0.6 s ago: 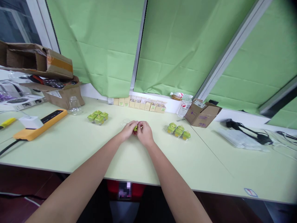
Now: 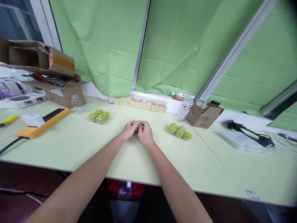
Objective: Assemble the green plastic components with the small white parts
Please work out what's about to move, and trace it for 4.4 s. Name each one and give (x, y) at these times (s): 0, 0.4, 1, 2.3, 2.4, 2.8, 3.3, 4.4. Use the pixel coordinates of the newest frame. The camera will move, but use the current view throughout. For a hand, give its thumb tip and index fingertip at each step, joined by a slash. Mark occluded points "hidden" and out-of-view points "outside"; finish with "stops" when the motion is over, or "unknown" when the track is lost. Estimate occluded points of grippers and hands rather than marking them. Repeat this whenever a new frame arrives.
left hand: (141, 121)/(138, 127) (138, 127)/(139, 125) (141, 126)/(139, 126) (140, 125)/(139, 125) (140, 125)/(139, 125) (140, 126)/(140, 124) (138, 127)/(140, 127) (138, 128)/(140, 128)

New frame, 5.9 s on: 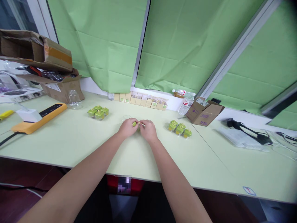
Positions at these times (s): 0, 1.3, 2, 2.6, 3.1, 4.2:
green plastic cap: (135, 124) hidden (140, 121) stops
left hand: (137, 124)/(139, 124) (137, 118)/(137, 123) (138, 119)/(142, 118) (140, 124)/(142, 120) (139, 124)/(142, 120) (139, 122)/(140, 122)

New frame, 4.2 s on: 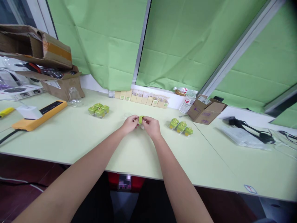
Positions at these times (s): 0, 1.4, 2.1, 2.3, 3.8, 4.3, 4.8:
small white plastic part: (142, 127) (142, 127) (142, 127) (142, 127) (145, 118) (142, 118) (141, 118)
left hand: (140, 120)/(141, 120) (142, 118)/(141, 120) (142, 117)/(143, 117) (140, 116)/(140, 117) (138, 114)/(137, 117) stops
right hand: (143, 120)/(140, 120) (141, 117)/(142, 117) (141, 117)/(143, 117) (142, 117)/(144, 116) (144, 117)/(147, 116) (141, 119)/(142, 115) (139, 119)/(142, 116)

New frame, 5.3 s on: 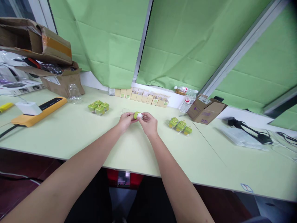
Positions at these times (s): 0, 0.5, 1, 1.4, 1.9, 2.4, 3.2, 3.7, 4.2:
left hand: (137, 114)/(136, 116) (137, 114)/(136, 116) (139, 115)/(137, 115) (137, 110)/(140, 113) (138, 110)/(141, 114) (133, 107)/(139, 111) stops
right hand: (138, 118)/(140, 115) (138, 117)/(142, 115) (139, 117)/(143, 114) (139, 117)/(143, 115) (139, 115)/(143, 114) (144, 113)/(145, 114) (142, 115)/(143, 114) stops

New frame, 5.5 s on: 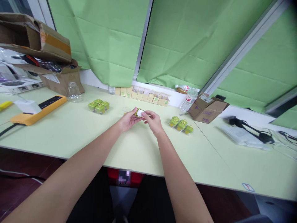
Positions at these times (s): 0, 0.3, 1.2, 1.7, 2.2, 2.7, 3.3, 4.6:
green plastic cap: (138, 113) (137, 113) (138, 113) (137, 113) (138, 114) (138, 113) (138, 114) (140, 121)
left hand: (137, 108)/(141, 111) (136, 107)/(141, 111) (137, 108)/(141, 112) (136, 107)/(141, 111) (138, 108)/(142, 112) (137, 108)/(141, 112) (139, 109)/(142, 113) (145, 125)/(143, 118)
right hand: (143, 113)/(142, 113) (143, 113)/(142, 113) (142, 113)/(142, 114) (144, 112)/(144, 113) (142, 113)/(144, 118) (144, 113)/(144, 117) (141, 115)/(143, 118) (141, 120)/(141, 121)

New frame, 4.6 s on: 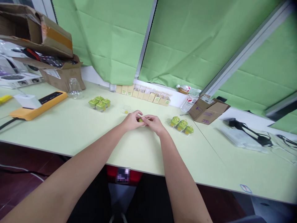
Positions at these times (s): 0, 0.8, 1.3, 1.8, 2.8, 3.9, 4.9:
green plastic cap: (141, 120) (148, 115) (146, 117) (153, 115) (144, 118) (169, 123) (173, 122)
small white plastic part: hidden (145, 116) (143, 117) (150, 115) hidden hidden hidden
small clear plastic cup: (126, 111) (126, 111) (126, 111) (128, 110) (142, 122) hidden (171, 125)
left hand: (146, 124)/(144, 117) (136, 112)/(134, 103) (144, 121)/(146, 114) (132, 113)/(129, 107) (146, 128)/(145, 117) (143, 127)/(144, 116) (116, 108)/(111, 102)
right hand: (142, 118)/(141, 119) (149, 111)/(150, 115) (147, 115)/(148, 116) (158, 113)/(157, 115) (147, 115)/(145, 116) (173, 121)/(171, 121) (145, 119)/(143, 121)

